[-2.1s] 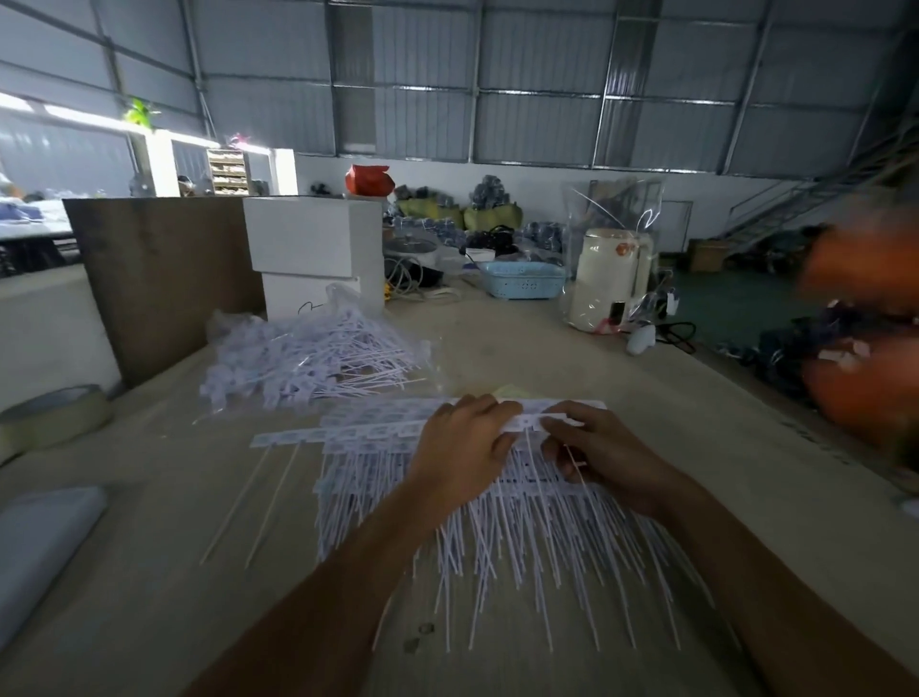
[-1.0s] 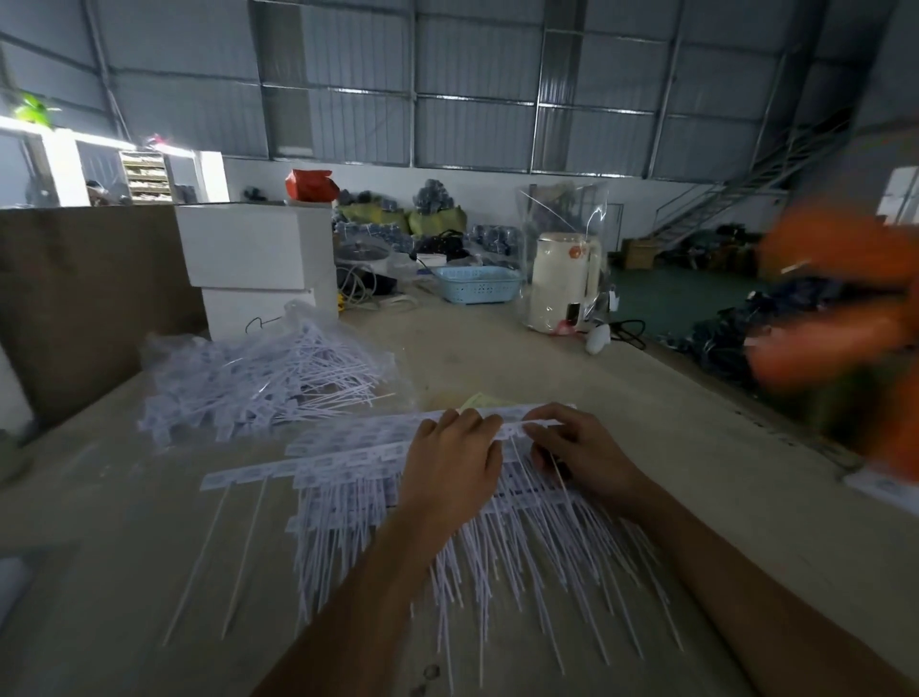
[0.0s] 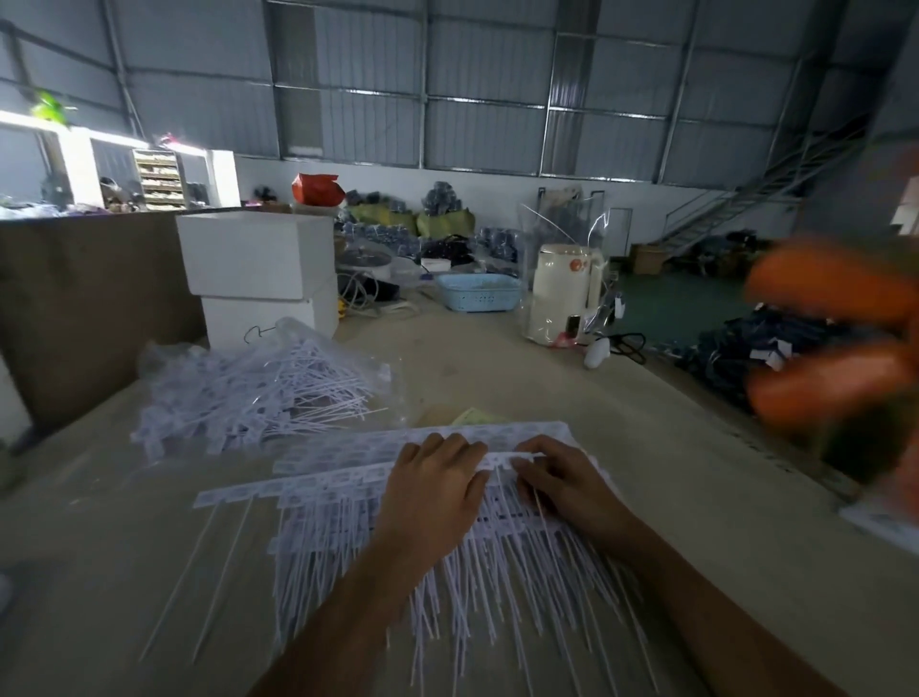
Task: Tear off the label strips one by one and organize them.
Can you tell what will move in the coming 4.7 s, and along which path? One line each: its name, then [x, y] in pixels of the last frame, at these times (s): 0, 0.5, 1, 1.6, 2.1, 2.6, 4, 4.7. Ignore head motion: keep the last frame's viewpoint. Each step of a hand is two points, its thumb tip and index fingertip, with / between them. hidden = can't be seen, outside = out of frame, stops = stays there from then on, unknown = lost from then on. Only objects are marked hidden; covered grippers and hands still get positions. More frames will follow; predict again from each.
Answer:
row of joined white label ties: [370, 477] [368, 487] [368, 492] [334, 514] [347, 508] [347, 508] [339, 525] [359, 493]
left hand: [479, 474]/[477, 453] [471, 468]/[473, 468] [486, 470]/[485, 451] [476, 475]/[471, 473] [492, 472]/[490, 454] [467, 481]/[464, 474] [478, 474]/[474, 462] [474, 473]/[474, 445]
right hand: [515, 456]/[515, 466] [514, 451]/[509, 453] [523, 452]/[519, 452] [516, 460]/[504, 454] [488, 469]/[496, 494] [493, 460]/[497, 483] [501, 450]/[505, 480] [486, 455]/[490, 491]

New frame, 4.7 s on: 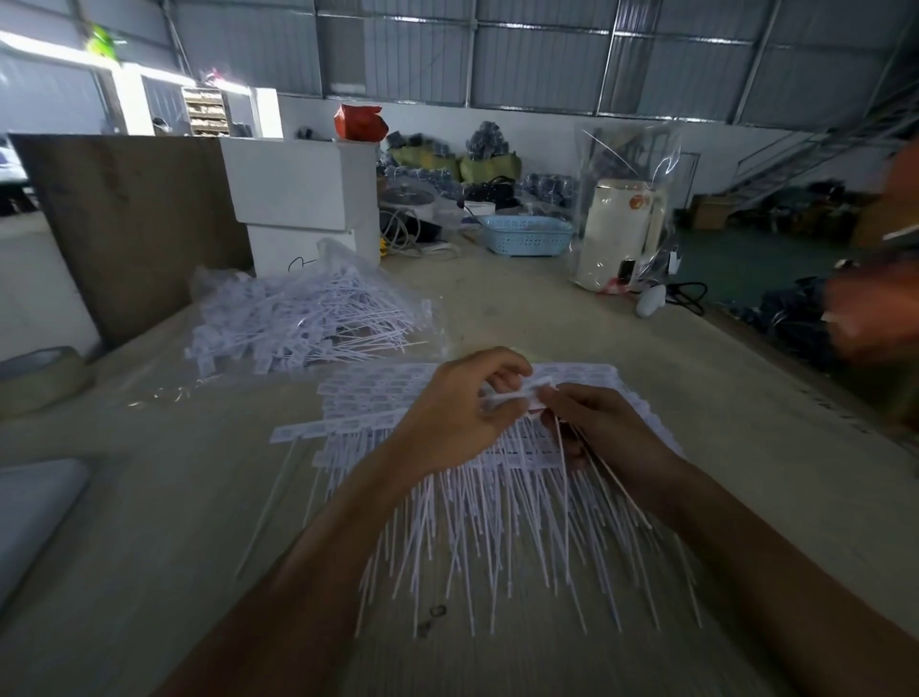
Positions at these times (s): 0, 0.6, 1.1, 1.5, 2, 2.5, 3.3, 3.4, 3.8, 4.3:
row of joined white label ties: [409, 415] [406, 414] [406, 415] [407, 417] [402, 422] [395, 430] [378, 422] [378, 421] [411, 415] [419, 425]
left hand: [527, 404]/[528, 375] [508, 404]/[514, 387] [510, 407]/[506, 388] [508, 399]/[501, 404] [515, 411]/[517, 383] [502, 384]/[519, 367] [485, 372]/[502, 344] [488, 374]/[503, 338] [519, 385]/[524, 361] [513, 412]/[518, 388]
right hand: [541, 386]/[541, 424] [539, 386]/[530, 414] [537, 389]/[530, 422] [539, 389]/[548, 425] [539, 385]/[520, 407] [528, 401]/[516, 430] [553, 379]/[536, 404] [555, 373]/[518, 386] [572, 355]/[539, 390] [544, 377]/[552, 417]

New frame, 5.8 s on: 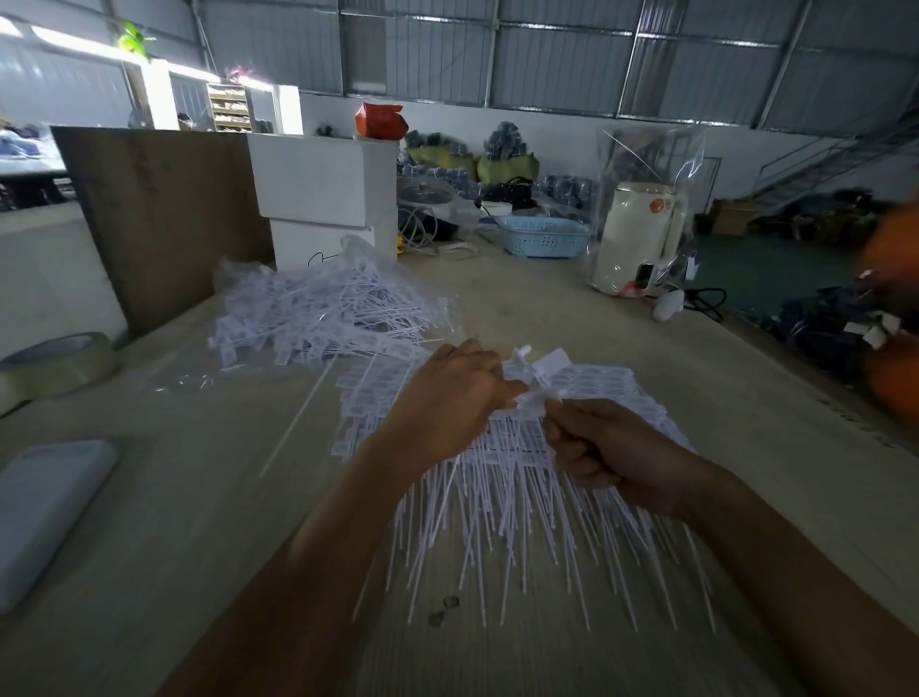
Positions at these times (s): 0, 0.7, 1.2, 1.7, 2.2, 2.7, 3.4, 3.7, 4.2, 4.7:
row of joined white label ties: [428, 365] [446, 389] [463, 381] [472, 380] [476, 383] [472, 391] [474, 391] [483, 390] [481, 375] [486, 380]
bunch of single white label ties: [550, 388] [564, 367] [577, 365] [576, 364] [581, 364] [585, 361] [582, 368] [573, 360] stops
left hand: [505, 397]/[532, 378] [545, 413]/[522, 381] [523, 400]/[524, 369] [515, 383]/[516, 374] [523, 370]/[517, 393] [517, 381]/[534, 370] [504, 373]/[526, 337] [526, 387]/[537, 354] [520, 378]/[527, 356] [516, 372]/[524, 385]
right hand: [547, 401]/[559, 434] [564, 370]/[558, 410] [567, 374]/[576, 414] [559, 391]/[572, 419] [559, 388]/[580, 412] [578, 371]/[579, 410] [569, 382]/[570, 404] [569, 374]/[548, 405] [563, 379]/[572, 416] [562, 381]/[571, 415]

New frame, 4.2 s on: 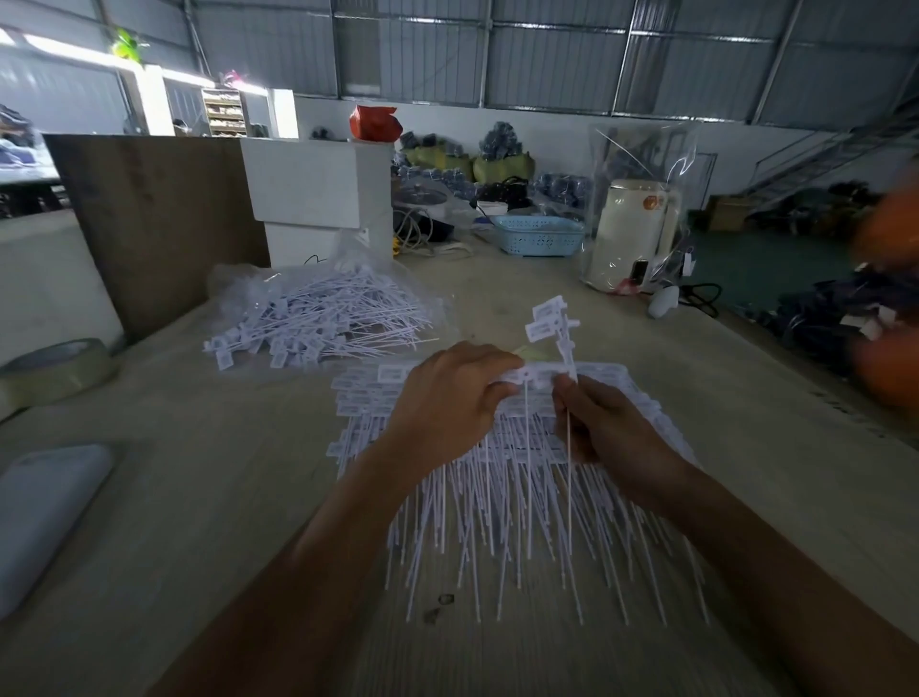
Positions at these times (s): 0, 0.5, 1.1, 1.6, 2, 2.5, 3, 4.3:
row of joined white label ties: [474, 374] [478, 378] [488, 425] [478, 373] [490, 387] [507, 380] [500, 380] [515, 375]
bunch of single white label ties: [566, 356] [569, 351] [642, 319] [619, 341] [553, 364] [576, 364] [578, 350] [587, 353]
left hand: [512, 376]/[519, 354] [509, 371]/[517, 383] [538, 433]/[546, 416] [527, 367]/[519, 357] [540, 383]/[540, 370] [520, 387]/[521, 362] [511, 372]/[523, 384] [529, 379]/[535, 355]
right hand: [555, 376]/[564, 413] [554, 378]/[564, 412] [634, 337]/[622, 371] [611, 347]/[603, 356] [546, 366]/[542, 410] [562, 369]/[580, 403] [554, 373]/[571, 403] [567, 369]/[557, 399]

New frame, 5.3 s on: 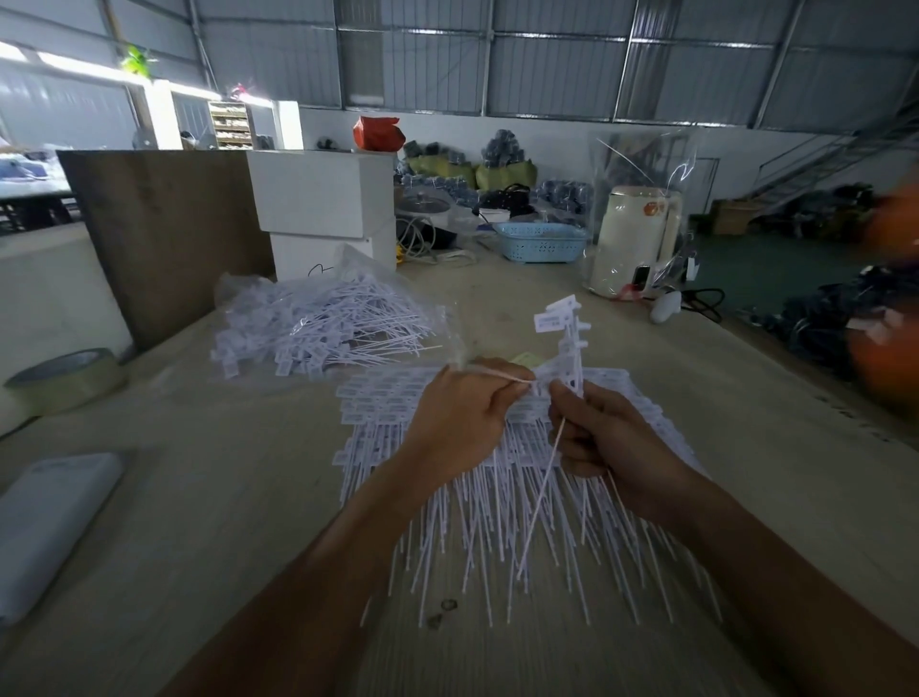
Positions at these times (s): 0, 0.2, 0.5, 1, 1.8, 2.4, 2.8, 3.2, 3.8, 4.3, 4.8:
row of joined white label ties: [510, 381] [511, 384] [513, 388] [520, 390] [535, 376] [537, 379] [534, 378] [536, 367] [533, 374] [535, 376] hidden
bunch of single white label ties: [573, 362] [573, 361] [574, 360] [589, 359] [597, 360] [602, 356] [598, 356] [603, 353] [625, 360] [600, 368] [557, 362]
left hand: [520, 378]/[530, 374] [517, 378]/[529, 383] [520, 379]/[518, 404] [541, 404]/[538, 372] [529, 377]/[539, 360] [528, 377]/[536, 362] [520, 362]/[527, 384] [520, 360]/[532, 367] [522, 370]/[534, 364] [536, 377]/[541, 354] [587, 365]/[524, 269]
right hand: [551, 385]/[577, 413] [548, 388]/[570, 416] [548, 390]/[541, 389] [566, 374]/[566, 406] [567, 375]/[569, 391] [569, 377]/[570, 385] [564, 373]/[562, 384] [567, 360]/[571, 385] [599, 350]/[577, 371] [575, 367]/[546, 372] [536, 391]/[515, 413]

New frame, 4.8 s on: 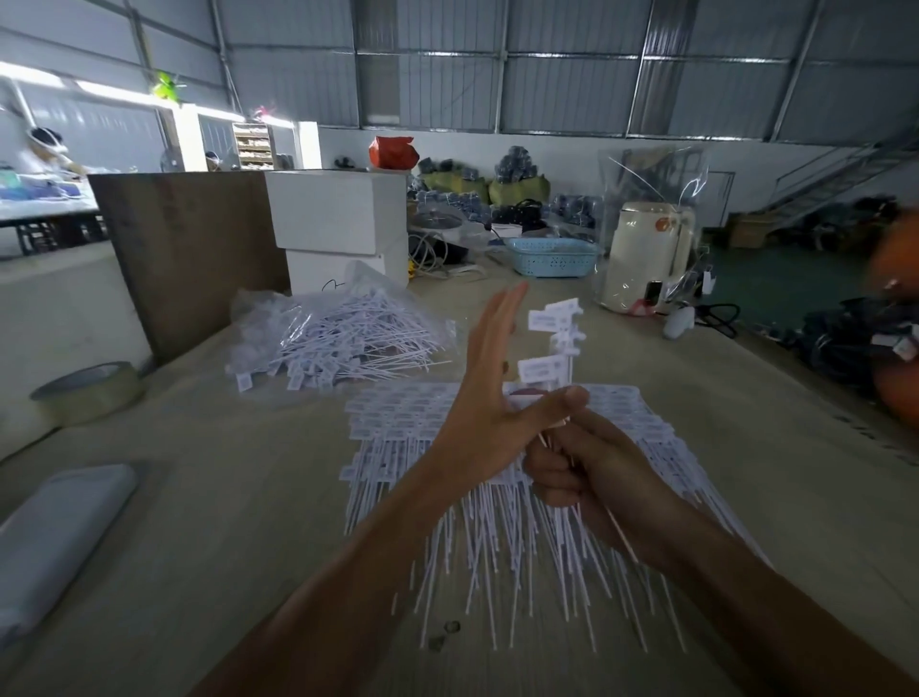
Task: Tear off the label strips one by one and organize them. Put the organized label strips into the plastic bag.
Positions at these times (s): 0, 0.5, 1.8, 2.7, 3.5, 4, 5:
bunch of single white label ties: [560, 381] [529, 403] [457, 362] [287, 387] hidden hidden hidden
left hand: [589, 384]/[527, 287] [560, 350]/[533, 292] [455, 317]/[462, 321] [231, 342]/[249, 350] [297, 339]/[287, 380] [441, 434]/[450, 398] [495, 431]/[490, 400]
right hand: [539, 410]/[517, 431] [500, 475]/[511, 468] [468, 387]/[462, 414] [336, 381]/[320, 368] [395, 379]/[388, 355] [569, 416]/[572, 394] [574, 411]/[575, 398]

